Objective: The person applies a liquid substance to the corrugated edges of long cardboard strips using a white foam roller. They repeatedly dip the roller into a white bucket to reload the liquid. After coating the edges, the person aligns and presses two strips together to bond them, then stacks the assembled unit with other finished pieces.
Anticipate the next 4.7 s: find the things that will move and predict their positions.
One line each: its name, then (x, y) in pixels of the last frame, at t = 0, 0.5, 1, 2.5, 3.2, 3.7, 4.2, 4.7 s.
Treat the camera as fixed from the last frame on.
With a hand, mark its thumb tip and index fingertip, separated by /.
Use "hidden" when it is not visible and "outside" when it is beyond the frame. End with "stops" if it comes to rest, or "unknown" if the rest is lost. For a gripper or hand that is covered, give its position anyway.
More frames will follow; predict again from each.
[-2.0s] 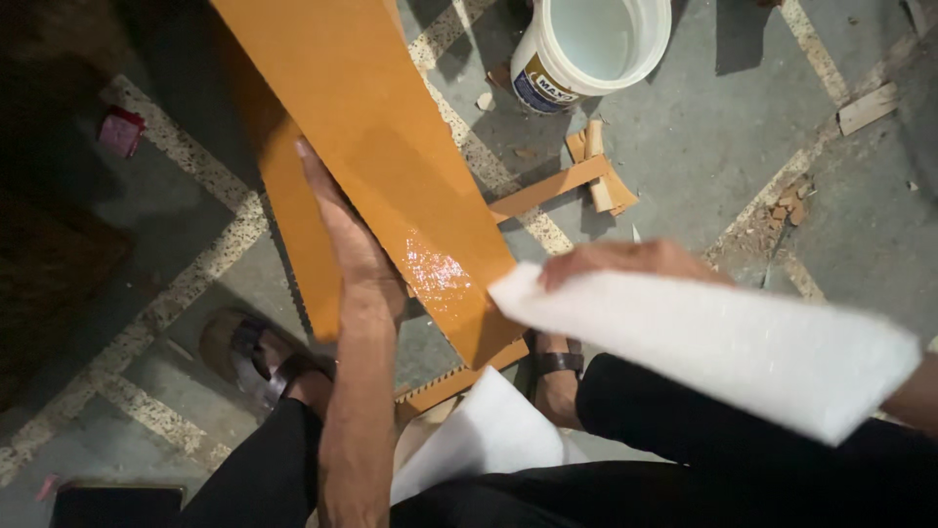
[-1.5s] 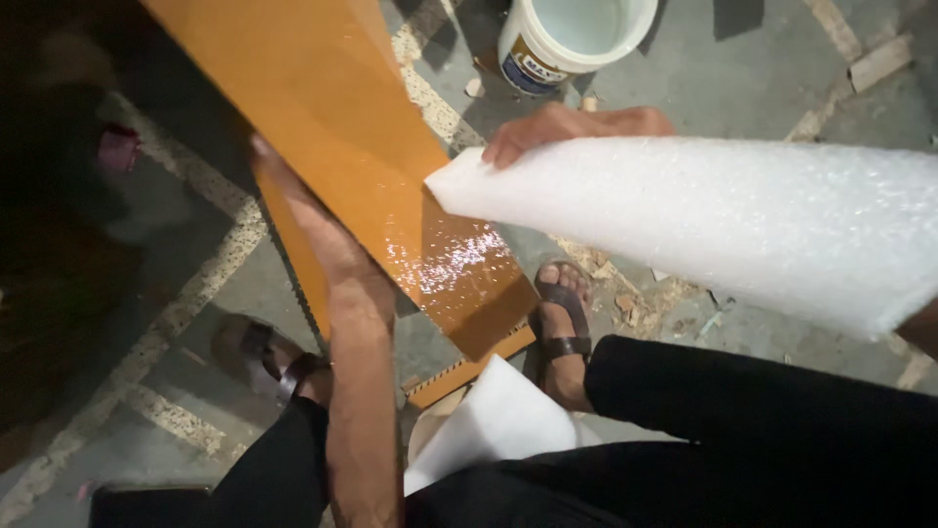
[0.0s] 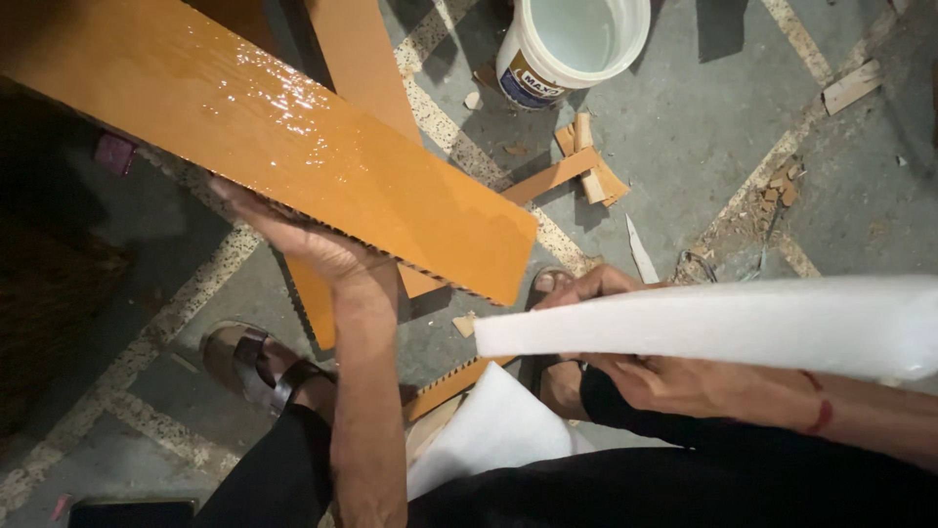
white foam strip: (711, 323) (689, 312) (736, 348) (742, 189) (687, 331) (665, 244) outside outside
long honeycomb cardboard strip: (234, 117) (352, 99) (331, 124) (272, 144) (295, 47) (367, 18) (377, 53) (399, 86)
left hand: (222, 204)/(243, 144) (322, 175)/(363, 123) (287, 170)/(341, 131) (274, 194)/(329, 120) (324, 176)/(372, 130) (372, 160)/(433, 129) (371, 159)/(422, 140) (379, 169)/(426, 162)
right hand: (572, 350)/(555, 320) (560, 292)/(545, 235) (583, 342)/(553, 311) (647, 303)/(603, 268) (593, 361)/(549, 317) (560, 261)/(531, 231) outside (830, 46)/(823, 51)

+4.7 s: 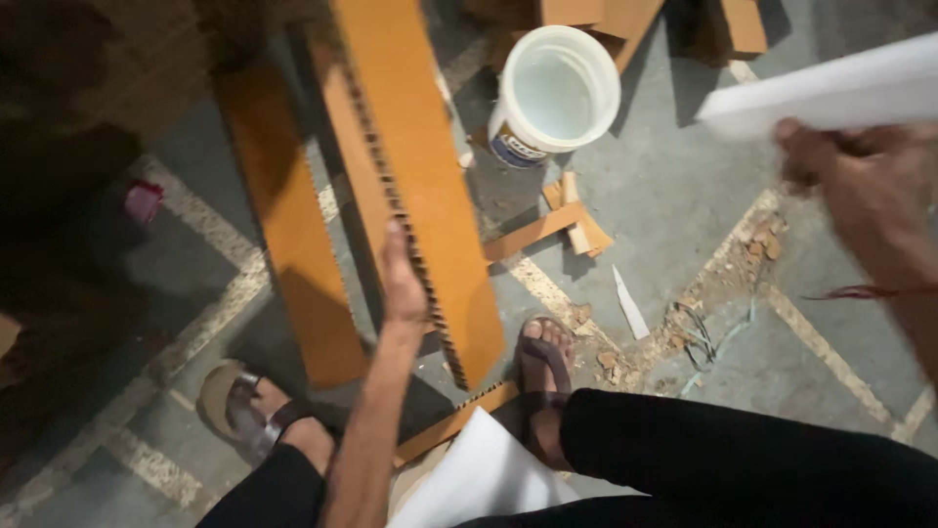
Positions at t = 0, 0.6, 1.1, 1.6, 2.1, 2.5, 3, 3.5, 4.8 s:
white foam strip: (835, 91) (582, 213) (580, 197) (572, 198) stops
long honeycomb cardboard strip: (410, 154) (213, 184) (162, 200) (85, 168) (326, 165) (361, 193) (373, 206) (374, 201) (377, 180)
long honeycomb cardboard strip: (352, 169) (352, 169) (352, 169) (372, 163) (384, 146) (380, 187) (390, 203) (393, 198) (404, 174)
left hand: (388, 224)/(431, 218) (205, 266)/(250, 266) (139, 292)/(192, 187) (174, 318)/(202, 241) (329, 189)/(363, 183) (348, 178)/(375, 170) (357, 188)/(371, 172) (364, 187)/(385, 175) (389, 207)/(403, 185)
right hand: (783, 132)/(782, 134) (588, 223)/(591, 209) (563, 227)/(571, 215) (389, 272)/(426, 195) (447, 296)/(454, 223) (440, 291)/(439, 227) (440, 293)/(437, 229) (443, 290)/(439, 227) (450, 334)/(461, 264)

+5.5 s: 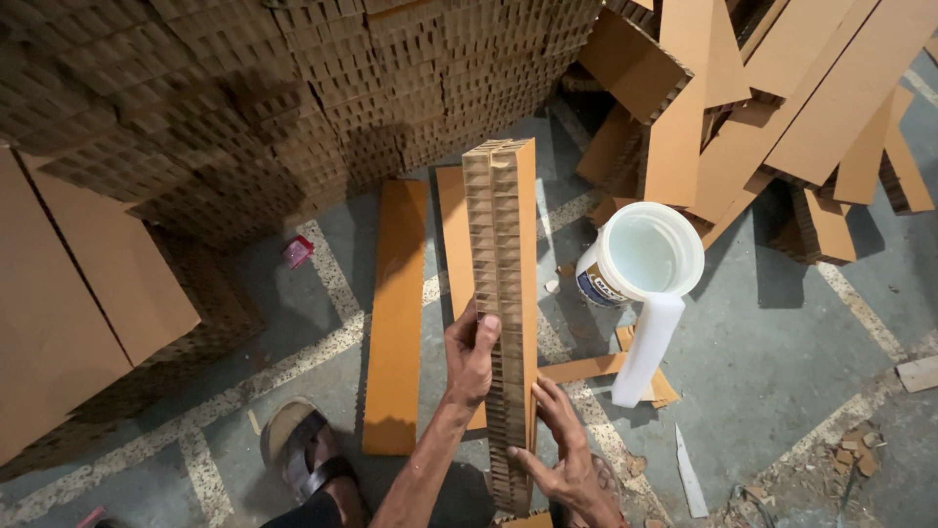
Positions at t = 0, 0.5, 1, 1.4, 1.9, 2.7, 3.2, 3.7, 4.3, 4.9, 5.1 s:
long honeycomb cardboard strip: (485, 298) (486, 299) (486, 299) (482, 300) (484, 299) (477, 272) (480, 277) (479, 277) (473, 299) (503, 295) (503, 297)
long honeycomb cardboard strip: (514, 298) (515, 299) (516, 299) (512, 300) (513, 299) (500, 272) (503, 277) (500, 277) (494, 299) (524, 296) (524, 298)
left hand: (494, 317)/(508, 300) (496, 317)/(509, 304) (495, 318)/(510, 308) (490, 319)/(505, 305) (494, 321)/(507, 306) (486, 299)/(466, 273) (487, 290)/(470, 267) (483, 284)/(471, 265) (477, 292)/(481, 278) (516, 320)/(496, 288) (516, 320)/(495, 287)
right hand: (512, 451)/(533, 385) (512, 451)/(533, 384) (513, 451)/(534, 384) (515, 453)/(533, 385) (515, 454)/(533, 387) (513, 451)/(524, 380) (512, 450)/(523, 377) (511, 446)/(524, 373) (522, 481)/(537, 386) (524, 435)/(541, 348) (523, 436)/(542, 350)

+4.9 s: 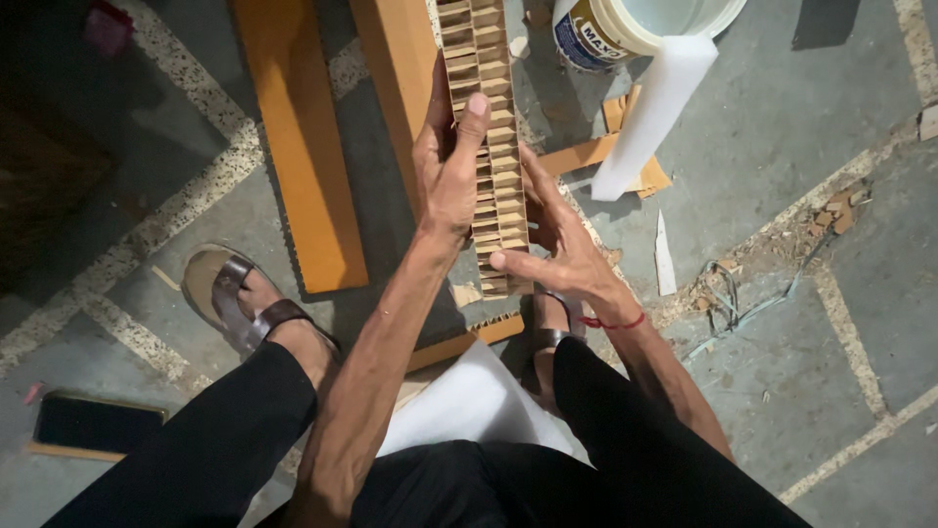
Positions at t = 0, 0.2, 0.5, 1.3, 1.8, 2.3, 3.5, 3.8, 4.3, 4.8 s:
long honeycomb cardboard strip: (462, 66) (462, 70) (463, 70) (450, 10) (518, 69) (621, 124) (597, 186) (604, 184) (596, 166) (355, 179)
long honeycomb cardboard strip: (494, 66) (494, 70) (497, 71) (510, 5) (589, 69) (640, 188) (607, 237) (614, 233) (607, 222) (364, 109)
left hand: (482, 107)/(452, 56) (482, 108)/(451, 55) (482, 109)/(455, 57) (519, 114)/(452, 58) (542, 186)/(503, 114) (603, 306)/(589, 134) (611, 325)/(585, 178) (612, 321)/(599, 173) (582, 280)/(561, 158) (97, 48)/(114, 12)
right hand: (495, 263)/(519, 148) (494, 263)/(521, 150) (493, 265)/(520, 149) (496, 284)/(552, 200) (586, 231)/(601, 149) (562, 260)/(578, 204) (559, 265)/(568, 227) (564, 265)/(571, 232) (556, 272)/(583, 210) (720, 222)/(668, 188)

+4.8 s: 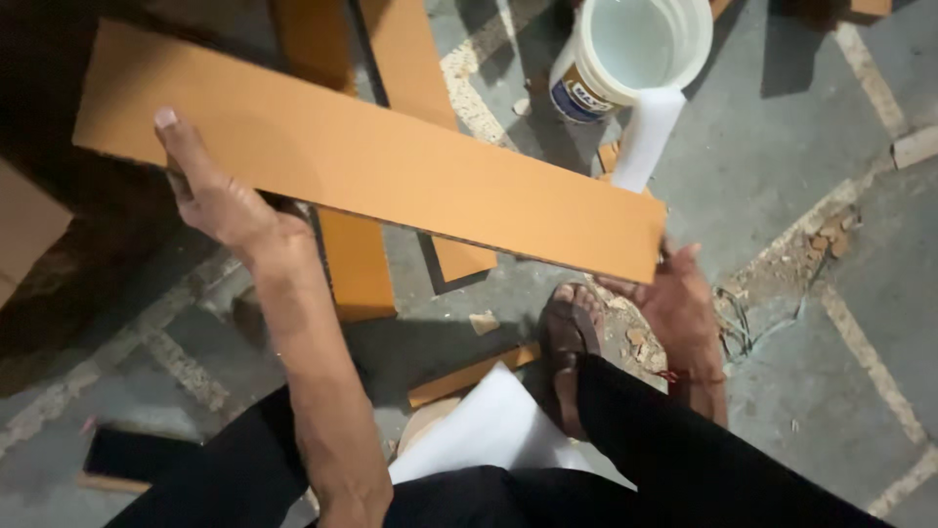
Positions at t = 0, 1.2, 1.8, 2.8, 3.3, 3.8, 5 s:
long honeycomb cardboard strip: (366, 221) (411, 241) (417, 241) (469, 213) (501, 229) (509, 239) (513, 238)
long honeycomb cardboard strip: (374, 164) (431, 200) (438, 201) (481, 153) (521, 173) stops
left hand: (170, 128)/(179, 103) (250, 148)/(263, 138) (255, 155)/(264, 147) (366, 132)/(298, 116) (393, 141)/(327, 93) (403, 144)/(342, 97) (402, 145)/(352, 113)
right hand: (690, 243)/(643, 219) (629, 252)/(601, 253) (632, 258)/(606, 249) (648, 254)/(624, 236) (632, 287)/(607, 263) (631, 284)/(607, 265) (631, 290)/(613, 267)

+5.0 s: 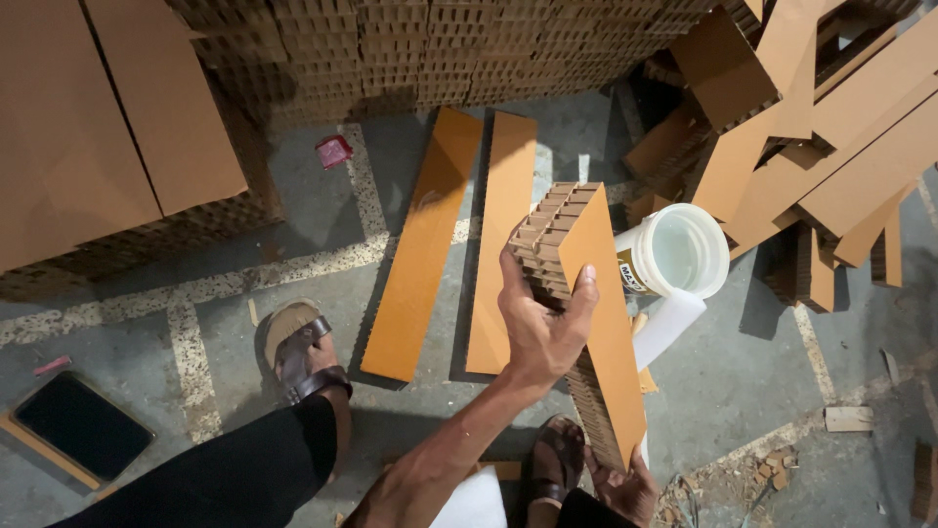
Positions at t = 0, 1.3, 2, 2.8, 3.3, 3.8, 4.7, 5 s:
long honeycomb cardboard strip: (575, 367) (527, 312) (535, 318) hidden hidden hidden (7, 248) outside
long honeycomb cardboard strip: (604, 315) (552, 271) (569, 288) (666, 187) (471, 127) outside outside outside
left hand: (589, 274)/(555, 240) (544, 278)/(514, 247) (540, 279)/(517, 258) (638, 345)/(594, 258) unknown
right hand: (638, 450)/(622, 425) (723, 418)/(684, 394) (714, 438)/(680, 410) (730, 412)/(743, 402) unknown

